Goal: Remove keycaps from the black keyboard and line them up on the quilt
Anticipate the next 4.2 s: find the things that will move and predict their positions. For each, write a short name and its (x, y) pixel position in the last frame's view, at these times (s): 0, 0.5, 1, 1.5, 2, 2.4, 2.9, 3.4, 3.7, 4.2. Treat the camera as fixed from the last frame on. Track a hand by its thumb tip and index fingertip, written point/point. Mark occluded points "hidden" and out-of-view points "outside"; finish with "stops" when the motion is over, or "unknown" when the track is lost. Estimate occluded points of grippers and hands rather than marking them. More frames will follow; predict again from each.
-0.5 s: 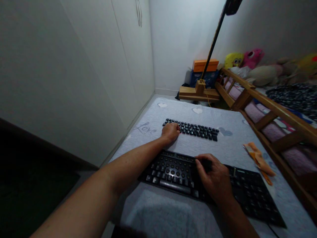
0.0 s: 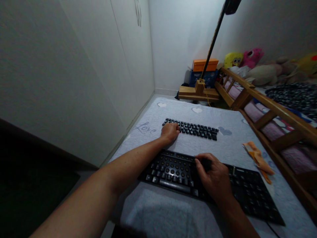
wire keycap puller with black handle: (207, 163) (206, 163) (206, 163) (206, 163) (202, 162) (189, 164) (180, 166) (177, 168) stops
left hand: (178, 131)/(178, 131) (178, 131)/(178, 131) (178, 131)/(178, 131) (172, 129)/(173, 129) (161, 142)/(163, 141) stops
right hand: (197, 160)/(197, 160) (197, 160)/(197, 160) (197, 160)/(196, 161) (197, 161)/(196, 161) (191, 161)/(192, 162) (180, 169)/(179, 166) (171, 168)/(169, 166) (170, 170)/(167, 169) (168, 172)/(167, 172) (171, 169)/(168, 171)

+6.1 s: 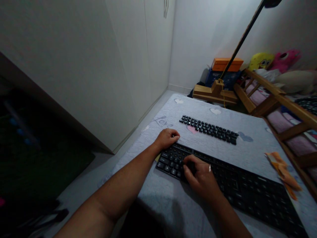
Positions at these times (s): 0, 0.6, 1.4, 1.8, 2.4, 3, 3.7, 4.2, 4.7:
wire keycap puller with black handle: (192, 166) (191, 165) (191, 165) (191, 164) (193, 160) (193, 156) (193, 156) (190, 160) (188, 160)
right hand: (186, 167)/(183, 165) (185, 164)/(182, 163) (185, 164)/(183, 163) (184, 164)/(183, 163) (185, 160)/(185, 160) (185, 159)/(185, 158) (185, 158)/(186, 157) (184, 161)/(183, 161) (183, 161)/(182, 161)

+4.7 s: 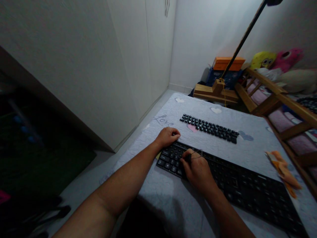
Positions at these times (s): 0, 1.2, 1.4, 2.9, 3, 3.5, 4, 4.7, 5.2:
wire keycap puller with black handle: (189, 158) (192, 153) (192, 152) (204, 152) (205, 152) (217, 157) (225, 161) (224, 163) (223, 163)
black keycap: hidden hidden hidden (191, 148) (192, 148) (188, 133) (193, 127) stops
left hand: (179, 137)/(180, 137) (179, 137)/(180, 137) (178, 137)/(180, 137) (189, 150)/(190, 146) (189, 150)/(191, 146) (186, 135)/(188, 132) (191, 129)/(194, 126) stops
right hand: (184, 159)/(182, 159) (185, 156)/(185, 155) (185, 156)/(185, 155) (196, 150)/(196, 151) (198, 149)/(197, 150) (208, 154)/(207, 155) (215, 158)/(215, 159) stops

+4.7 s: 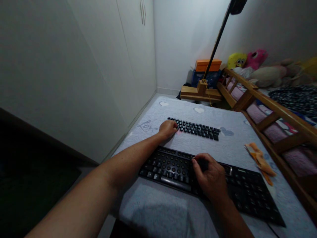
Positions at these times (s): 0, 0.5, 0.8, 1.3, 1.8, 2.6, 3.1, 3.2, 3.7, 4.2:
wire keycap puller with black handle: (204, 163) (203, 163) (203, 163) (204, 163) (203, 163) (181, 164) (174, 164) (173, 164) (170, 167) (170, 167)
left hand: (176, 130)/(177, 128) (177, 130)/(178, 128) (176, 130)/(177, 128) (176, 129)/(177, 127) (165, 136)/(166, 135) (160, 142)/(162, 142) stops
right hand: (195, 160)/(195, 161) (194, 160)/(194, 161) (194, 160)/(194, 162) (194, 160)/(194, 162) (193, 161)/(194, 163) (172, 169)/(171, 167) (169, 165)/(166, 165) (168, 166)/(165, 166) (164, 168)/(163, 167) (162, 168)/(162, 167)

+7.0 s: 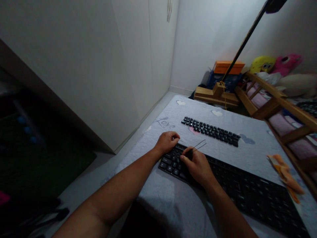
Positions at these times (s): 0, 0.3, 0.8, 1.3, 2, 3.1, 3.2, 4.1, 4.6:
wire keycap puller with black handle: (190, 153) (190, 150) (196, 153) (201, 154) (202, 155) (216, 154) stops
black keycap: hidden hidden (182, 158) (188, 152) (189, 152) (195, 143) (194, 138) (186, 132) (186, 132)
left hand: (178, 140)/(180, 140) (178, 140)/(180, 140) (181, 142)/(183, 141) (186, 157)/(189, 152) (188, 155)/(191, 152) (195, 145)/(196, 142) (193, 140)/(193, 137) (184, 133)/(186, 131) (184, 132)/(184, 131)
right hand: (182, 156)/(183, 156) (183, 153)/(183, 155) (187, 153)/(188, 155) (192, 154)/(192, 153) (194, 154)/(194, 153) (207, 150)/(206, 150) stops

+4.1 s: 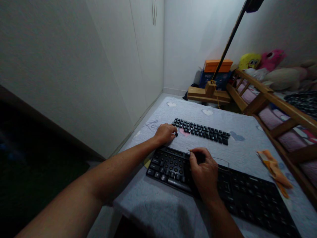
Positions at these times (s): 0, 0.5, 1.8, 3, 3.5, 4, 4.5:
wire keycap puller with black handle: (201, 156) (201, 156) (201, 156) (190, 160) (180, 165) (174, 167) (173, 166)
black keycap: (176, 134) (176, 134) (181, 129) hidden hidden hidden hidden
left hand: (174, 135)/(176, 133) (174, 134)/(175, 133) (181, 130)/(182, 128) (169, 139)/(171, 137) (168, 142)/(170, 141) (169, 144)/(172, 142) (169, 144)/(172, 143)
right hand: (193, 153)/(192, 154) (193, 154)/(192, 154) (194, 153)/(192, 154) (181, 159)/(181, 159) (173, 165)/(172, 164) (168, 167)/(167, 166) (166, 167)/(167, 165)

